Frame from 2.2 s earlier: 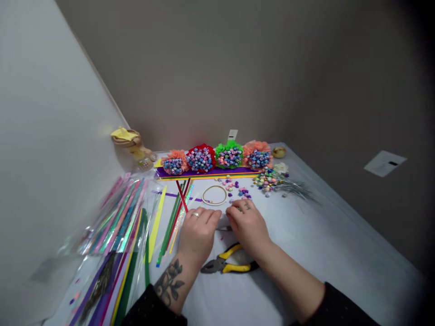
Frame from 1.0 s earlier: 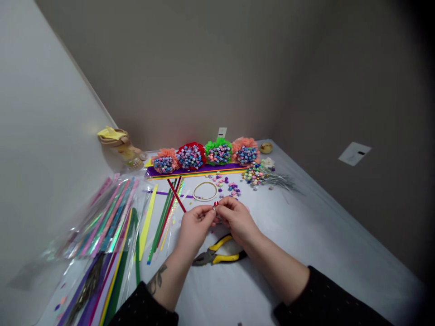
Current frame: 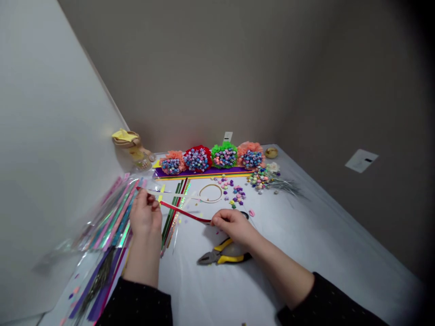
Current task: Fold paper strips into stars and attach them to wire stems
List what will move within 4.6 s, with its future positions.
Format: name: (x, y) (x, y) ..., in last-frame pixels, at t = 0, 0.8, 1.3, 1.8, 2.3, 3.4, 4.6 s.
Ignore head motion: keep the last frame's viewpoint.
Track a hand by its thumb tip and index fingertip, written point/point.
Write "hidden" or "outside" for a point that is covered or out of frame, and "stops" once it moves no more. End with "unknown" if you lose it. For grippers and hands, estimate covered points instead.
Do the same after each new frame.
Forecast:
red paper strip with white back: (185, 212) (209, 224) (208, 222) (214, 213) (217, 212) (212, 209) (212, 203)
left hand: (152, 188)/(147, 193) (200, 202)/(195, 203) (203, 203)/(200, 205) (211, 209)/(211, 210) (214, 212)/(215, 212) (210, 214)/(210, 217) (214, 213)/(214, 216)
right hand: (211, 224)/(211, 230) (213, 239)/(200, 239) (214, 237)/(206, 240) (212, 219)/(213, 231) (214, 213)/(218, 226) (255, 190)/(257, 173) (231, 216)/(231, 217)

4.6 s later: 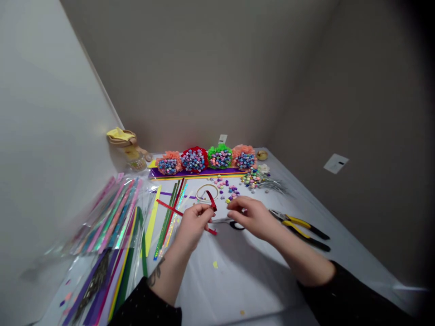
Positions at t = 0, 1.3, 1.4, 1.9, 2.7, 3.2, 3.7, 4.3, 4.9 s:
red paper strip with white back: (212, 201) (222, 210) (224, 201) (224, 204) (226, 199) (227, 203) (226, 201) (226, 202) (218, 200)
left hand: (214, 211)/(214, 213) (216, 215)/(220, 219) (218, 219)/(223, 223) (218, 218)/(219, 224) (217, 219)/(220, 225) (217, 221)/(220, 227) (216, 217)/(218, 222) (219, 216)/(219, 223) (218, 214)/(218, 220)
right hand: (230, 213)/(230, 214) (222, 206)/(225, 212) (222, 206)/(228, 211) (222, 214)/(221, 213) (220, 215)/(224, 217) (220, 211)/(225, 217) (220, 214)/(224, 217) (221, 210)/(227, 216) (219, 215)/(224, 219)

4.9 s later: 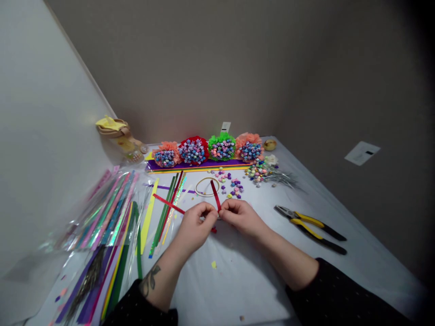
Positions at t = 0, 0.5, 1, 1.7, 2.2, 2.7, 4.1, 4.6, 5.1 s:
left hand: (216, 212)/(216, 218) (214, 211)/(215, 218) (216, 212)/(219, 219) (219, 219)/(219, 227) (214, 208)/(214, 217) (215, 210)/(214, 220) (215, 213)/(215, 219) (217, 215)/(217, 222) (212, 208)/(211, 217)

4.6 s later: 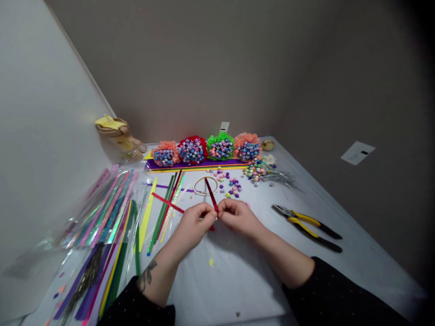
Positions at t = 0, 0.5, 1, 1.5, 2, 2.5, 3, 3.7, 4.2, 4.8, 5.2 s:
red paper strip with white back: (212, 197) (220, 196) (221, 199) (222, 200) (217, 199) (215, 198) (206, 195) (212, 209) (201, 215) (220, 231) (252, 246)
left hand: (215, 213)/(214, 220) (210, 207)/(208, 215) (218, 211)/(217, 216) (215, 208)/(215, 215) (212, 208)/(213, 215) (211, 210)/(214, 216) (212, 211)/(214, 217) (220, 212)/(216, 206) (217, 211)/(218, 212) (218, 212)/(216, 217) (216, 212)/(215, 215)
right hand: (218, 216)/(221, 216) (217, 212)/(224, 214) (218, 209)/(224, 212) (219, 210)/(225, 213) (222, 205)/(224, 209) (224, 207)/(221, 210) (220, 209)/(219, 213) (221, 205)/(225, 209) (223, 208)/(224, 211) (222, 213)/(224, 216) (218, 214)/(221, 217)

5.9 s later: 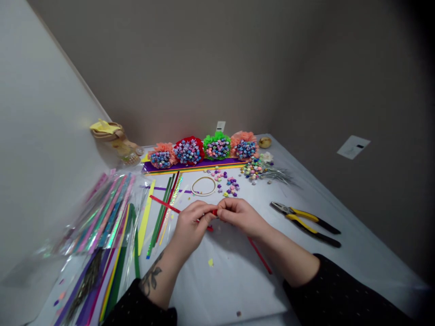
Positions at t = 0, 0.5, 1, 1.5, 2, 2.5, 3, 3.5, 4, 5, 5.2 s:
red paper strip with white back: (215, 213) (215, 210) (215, 210) (215, 210) (214, 209) (221, 203) (217, 213) stops
left hand: (212, 213)/(220, 210) (212, 210)/(213, 214) (213, 210)/(214, 216) (212, 210)/(210, 218) (214, 212)/(212, 216) (223, 224)/(224, 226) (213, 216)/(216, 223) (212, 214)/(215, 219) (213, 215)/(216, 222) stops
right hand: (216, 212)/(221, 217) (220, 209)/(219, 211) (221, 210)/(220, 213) (219, 210)/(219, 214) (217, 212)/(221, 216) (222, 204)/(224, 206) (219, 214)/(221, 216) stops

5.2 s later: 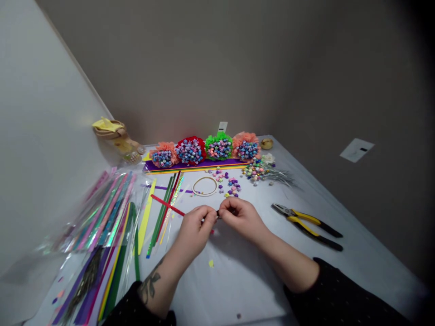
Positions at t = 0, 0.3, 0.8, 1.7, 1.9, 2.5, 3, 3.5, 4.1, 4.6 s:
left hand: (215, 213)/(215, 225) (216, 213)/(217, 220) (215, 214)/(215, 221) (217, 216)/(217, 221) (217, 215)/(218, 221) (214, 213)/(217, 216) (214, 212)/(215, 219) stops

